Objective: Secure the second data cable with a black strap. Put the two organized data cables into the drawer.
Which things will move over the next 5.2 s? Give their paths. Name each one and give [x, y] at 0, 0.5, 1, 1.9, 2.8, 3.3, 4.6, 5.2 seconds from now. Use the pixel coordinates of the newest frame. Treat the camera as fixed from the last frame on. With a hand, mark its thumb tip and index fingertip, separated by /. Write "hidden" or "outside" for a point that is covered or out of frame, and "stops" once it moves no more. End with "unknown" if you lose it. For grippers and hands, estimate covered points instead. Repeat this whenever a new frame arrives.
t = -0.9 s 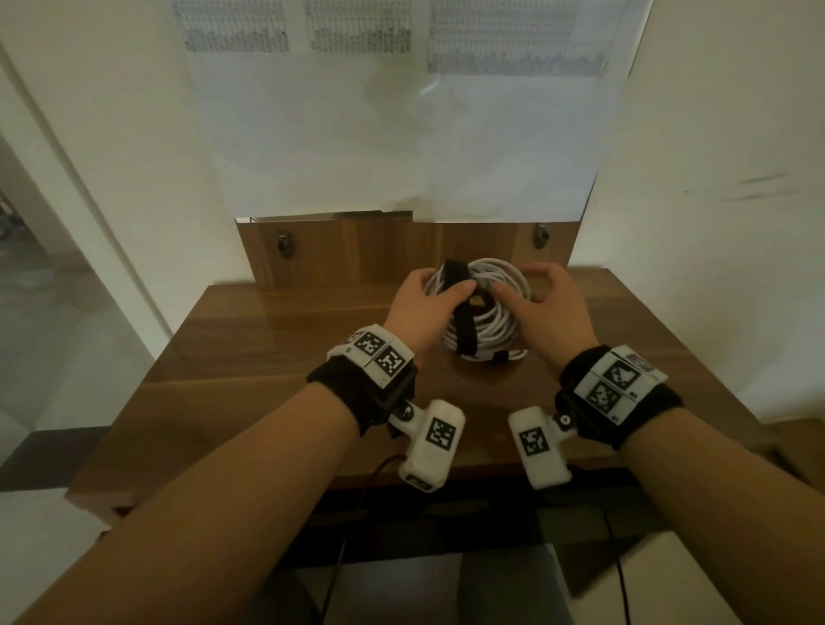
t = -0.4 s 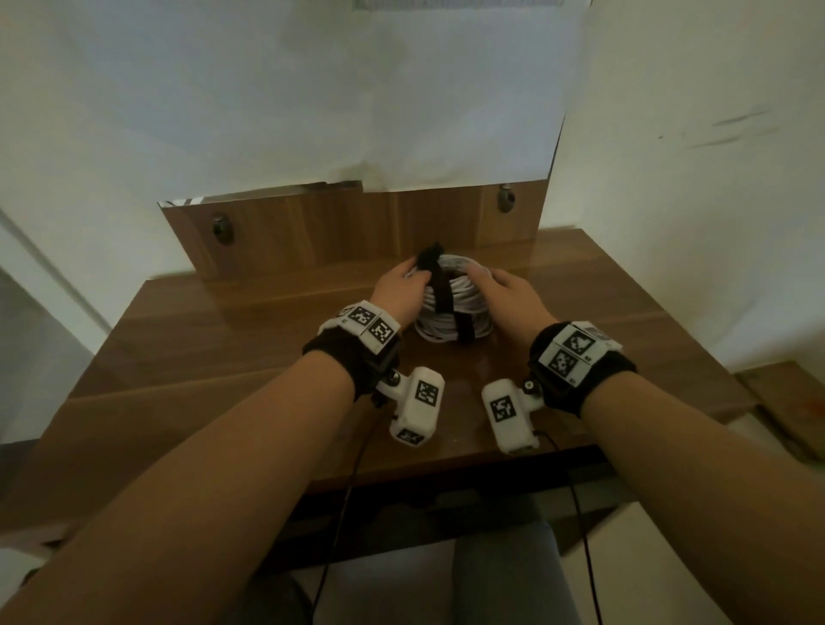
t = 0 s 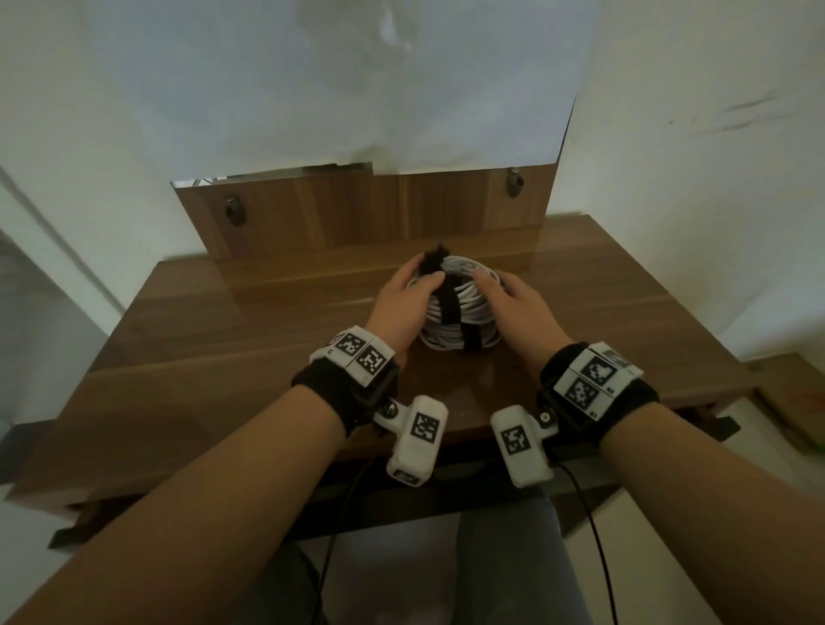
coiled white cables with black straps: [460, 303] [452, 337] [451, 348] [451, 348] [554, 431] [611, 525] [579, 599] [536, 594]
wooden drawer with black front: [419, 492] [419, 492] [404, 515] outside outside outside outside outside
left hand: [438, 276]/[432, 258] [431, 304]/[401, 287] [461, 482]/[465, 467] [415, 373]/[402, 353] [505, 379]/[518, 375] [568, 490]/[565, 436] [536, 610]/[515, 447] [484, 614]/[460, 418]
right hand: [476, 267]/[475, 271] [483, 324]/[505, 306] [490, 468]/[479, 452] [505, 392]/[503, 369] [586, 396]/[579, 385] [637, 472]/[629, 454] [535, 512]/[557, 415] [516, 610]/[522, 427]

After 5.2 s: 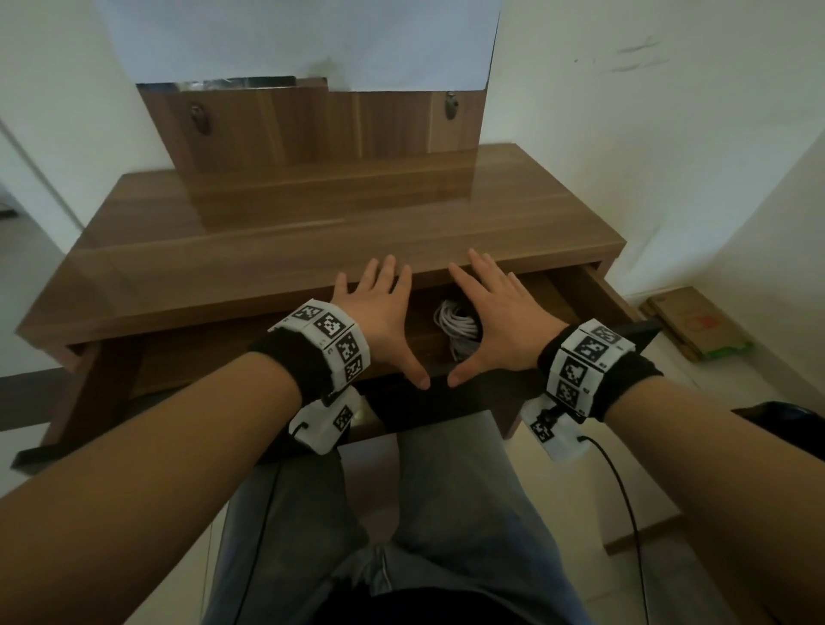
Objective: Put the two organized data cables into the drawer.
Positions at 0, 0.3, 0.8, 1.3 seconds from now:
wooden drawer with black front: [367, 387] [369, 366] [368, 321] [362, 316]
left hand: [426, 384]/[407, 265] [421, 354]/[407, 260] [408, 307]/[410, 249] [397, 291]/[407, 249]
right hand: [449, 379]/[453, 262] [437, 353]/[445, 256] [422, 306]/[429, 255] [422, 290]/[427, 257]

